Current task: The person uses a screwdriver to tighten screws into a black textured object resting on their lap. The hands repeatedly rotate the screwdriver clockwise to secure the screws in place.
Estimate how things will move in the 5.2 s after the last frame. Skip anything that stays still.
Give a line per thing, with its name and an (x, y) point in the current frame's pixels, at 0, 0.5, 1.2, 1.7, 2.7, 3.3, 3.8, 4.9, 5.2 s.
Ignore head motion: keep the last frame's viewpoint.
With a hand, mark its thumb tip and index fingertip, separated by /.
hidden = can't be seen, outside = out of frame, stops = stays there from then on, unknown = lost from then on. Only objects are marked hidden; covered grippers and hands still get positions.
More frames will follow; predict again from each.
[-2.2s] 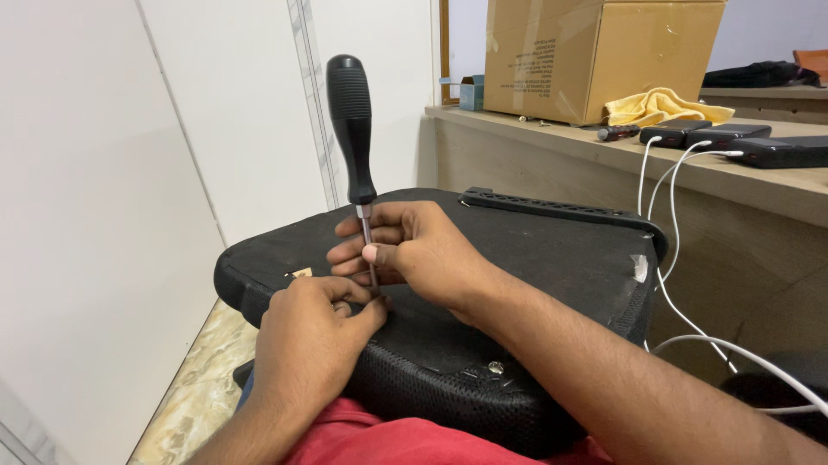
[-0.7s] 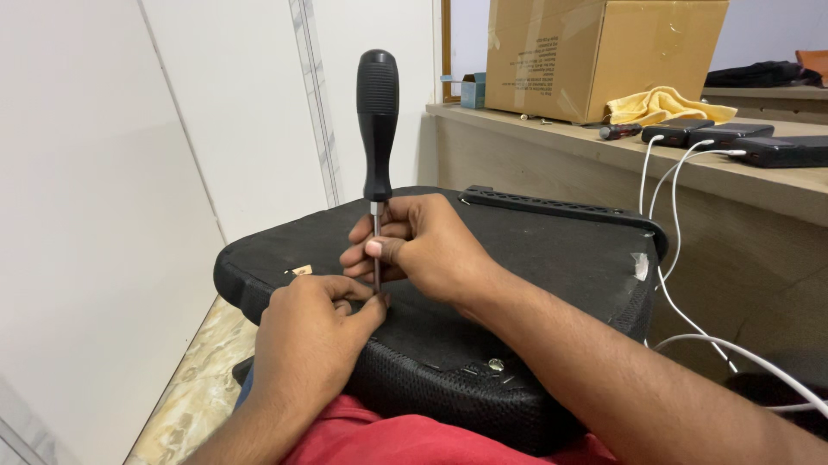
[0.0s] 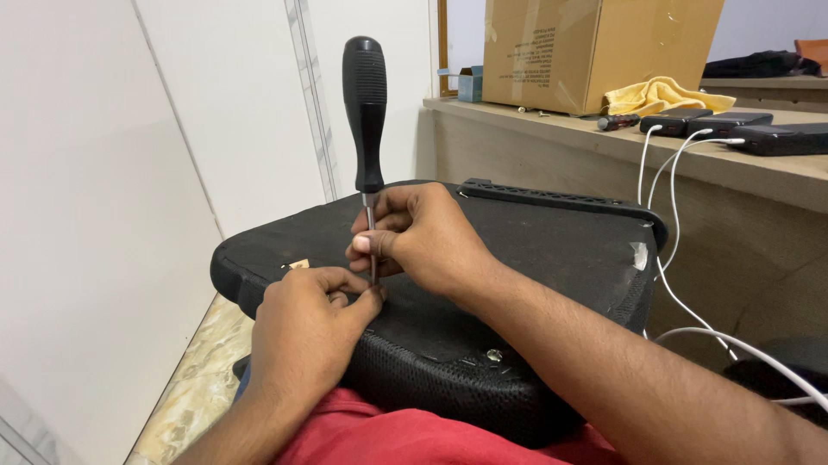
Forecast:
black-handled screwdriver: (369, 160) (366, 161) (356, 160) (363, 158) (362, 159) (368, 161) (373, 155) (367, 152) (387, 203)
left hand: (382, 291)/(369, 302) (387, 294)/(370, 309) (387, 292)/(370, 306) (386, 291)/(371, 303) (389, 286)/(369, 300) (388, 290)/(371, 300) (387, 289)/(370, 302) (363, 278)/(386, 271) (293, 269)/(312, 262)
right hand: (361, 233)/(360, 234) (370, 230)/(355, 231) (357, 237)/(366, 229) (368, 225)/(353, 224) (362, 227)/(356, 226) (360, 136)/(363, 115) (361, 142)/(376, 88) (344, 162)/(354, 173) (375, 222)/(393, 220)

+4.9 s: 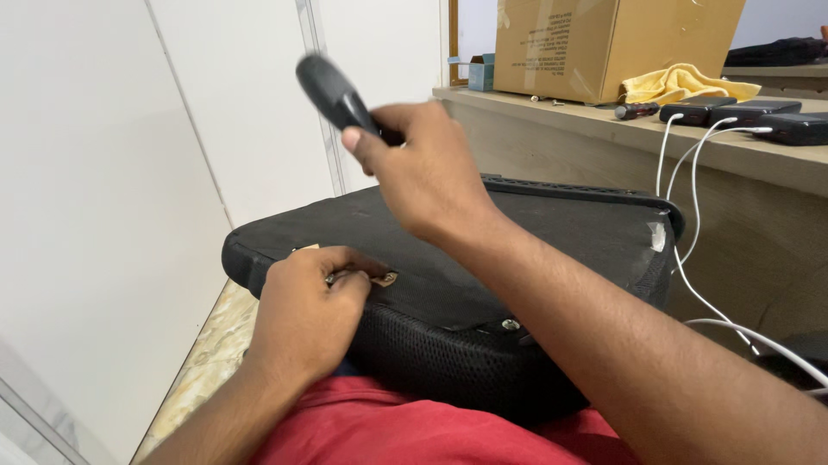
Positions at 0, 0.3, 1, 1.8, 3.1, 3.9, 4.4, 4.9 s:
black-handled screwdriver: (374, 130) (394, 184) (367, 272) (460, 240) (453, 154) (429, 145) (422, 145) (364, 134)
black padded chair seat: (459, 282) (455, 282) (430, 274) (434, 282) (453, 284) stops
silver screw: hidden (271, 263) hidden hidden (353, 273) (355, 281) (357, 283) hidden
left hand: (368, 260)/(393, 254) (299, 251)/(318, 245) (262, 261)/(250, 269) (342, 290)/(339, 308) (361, 268)/(367, 230) (352, 301)/(366, 227) (369, 297)/(360, 273) (362, 283)/(350, 256)
right hand: (350, 140)/(361, 152) (382, 203)/(401, 203) (318, 377)/(345, 270) (443, 268)/(453, 244) (451, 112)/(439, 158) (449, 96)/(414, 125) (414, 108)/(415, 147) (341, 103)/(350, 104)

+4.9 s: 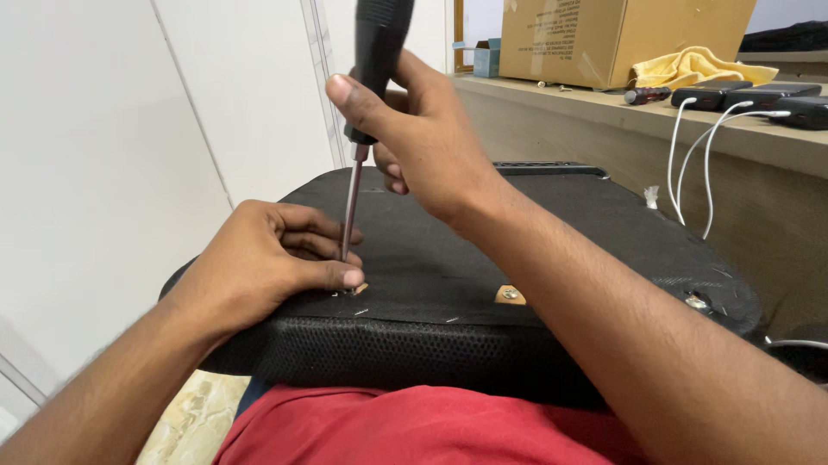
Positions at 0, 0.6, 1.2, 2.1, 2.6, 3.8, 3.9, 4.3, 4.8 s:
black-handled screwdriver: (364, 119) (324, 122) (335, 116) (360, 122) (347, 124) (353, 119) (350, 120) (354, 124) (344, 129)
left hand: (361, 274)/(350, 246) (360, 284)/(355, 256) (333, 269)/(357, 215) (339, 256)/(346, 211) (357, 274)/(362, 236) (356, 280)/(341, 203) (356, 281)/(347, 204) (348, 279)/(351, 213) (352, 286)/(359, 233)
right hand: (339, 84)/(349, 88) (273, 102)/(315, 122) (303, 140)/(324, 109) (354, 169)/(334, 148) (340, 182)/(346, 157) (337, 217)/(345, 218) (338, 217)/(349, 219) (352, 201)/(331, 191) (340, 215)/(334, 214)

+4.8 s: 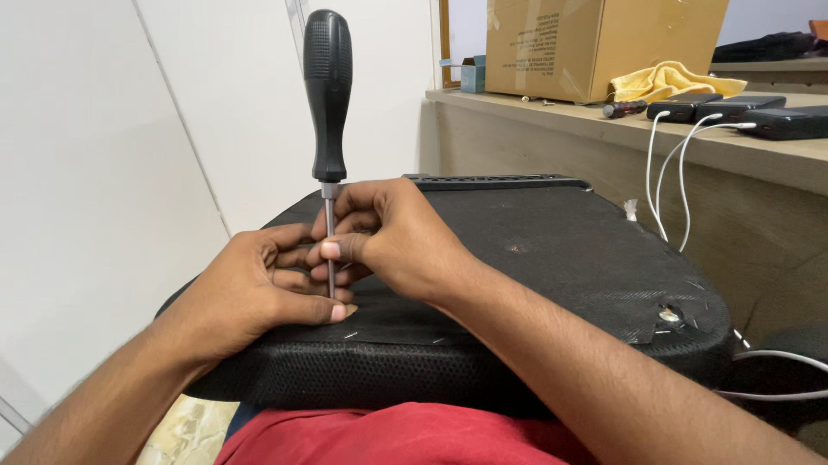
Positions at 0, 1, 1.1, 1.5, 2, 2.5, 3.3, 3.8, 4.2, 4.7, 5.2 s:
black-handled screwdriver: (329, 155) (325, 158) (327, 156) (323, 157) (326, 156) (321, 156) (361, 156) (360, 156) (346, 159) stops
left hand: (340, 306)/(347, 254) (341, 302)/(339, 268) (344, 300)/(341, 266) (344, 305)/(340, 270) (350, 304)/(344, 269) (344, 308)/(343, 266) (357, 307)/(335, 308) (351, 301)/(334, 305) (353, 312)/(338, 311) (346, 303)/(335, 313) (347, 303)/(331, 318)
right hand: (327, 237)/(321, 236) (316, 236)/(327, 238) (317, 236)/(327, 236) (316, 243)/(326, 242) (314, 244)/(326, 244) (313, 244)/(333, 242) (336, 219)/(344, 223) (336, 223)/(344, 227) (332, 230)/(335, 235) stops

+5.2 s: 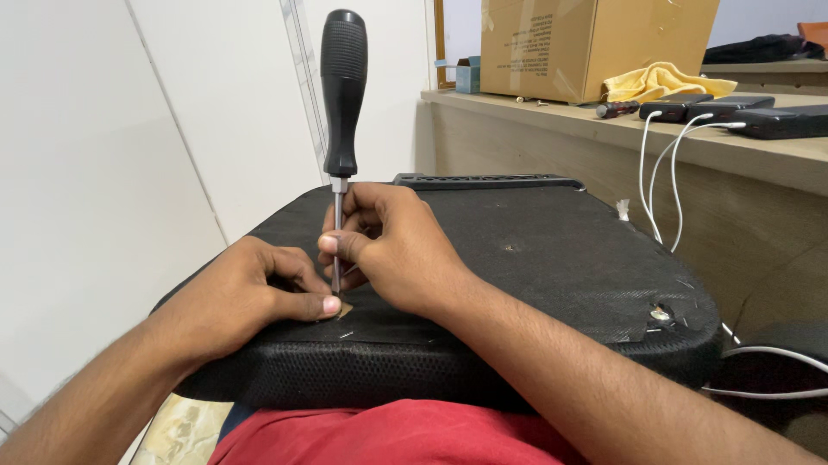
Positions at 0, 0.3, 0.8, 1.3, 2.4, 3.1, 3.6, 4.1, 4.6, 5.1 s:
black-handled screwdriver: (340, 155) (334, 159) (318, 171) (333, 158) (316, 167) (352, 159) (341, 164) (333, 168) (335, 160) (340, 163)
right hand: (325, 235)/(330, 239) (325, 236)/(327, 241) (319, 251)/(324, 258) (322, 239)/(324, 243) (310, 251)/(320, 258) (329, 230)/(329, 235) (326, 238)/(328, 242) (328, 242)/(320, 242) (328, 240)/(318, 232) (336, 236)/(321, 224)

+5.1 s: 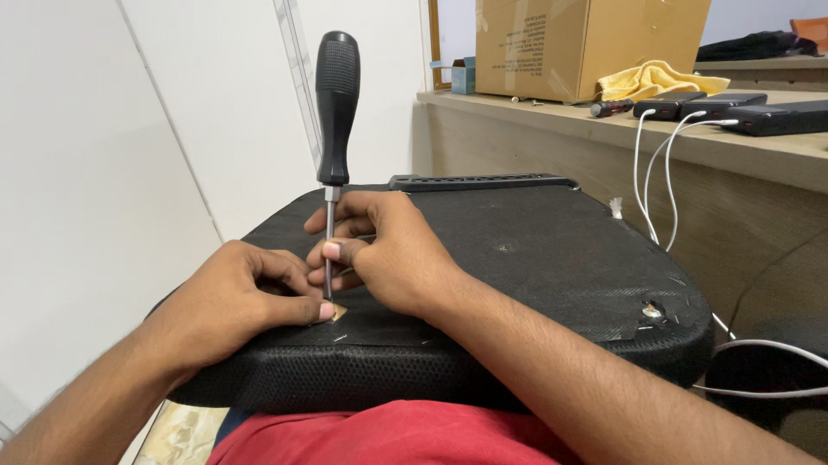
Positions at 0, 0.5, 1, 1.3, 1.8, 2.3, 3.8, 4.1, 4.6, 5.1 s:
black-handled screwdriver: (333, 167) (326, 169) (316, 165) (309, 166) (288, 171) (287, 172) (291, 168) (294, 167) (283, 170) (287, 171)
left hand: (324, 314)/(317, 320) (329, 317)/(311, 321) (338, 309)/(313, 322) (337, 310)/(310, 322) (335, 313)/(314, 318) (333, 313)/(315, 321) (337, 303)/(308, 321) (329, 309)/(309, 326) (335, 298)/(305, 320) (330, 309)/(301, 328)
right hand: (329, 239)/(314, 228) (321, 244)/(319, 243) (318, 249)/(308, 235) (313, 248)/(301, 234) (301, 250)/(301, 251) (301, 255)/(308, 252) (298, 254)/(308, 251) (300, 254)/(308, 252) (297, 253)/(298, 243) (299, 252)/(302, 243)

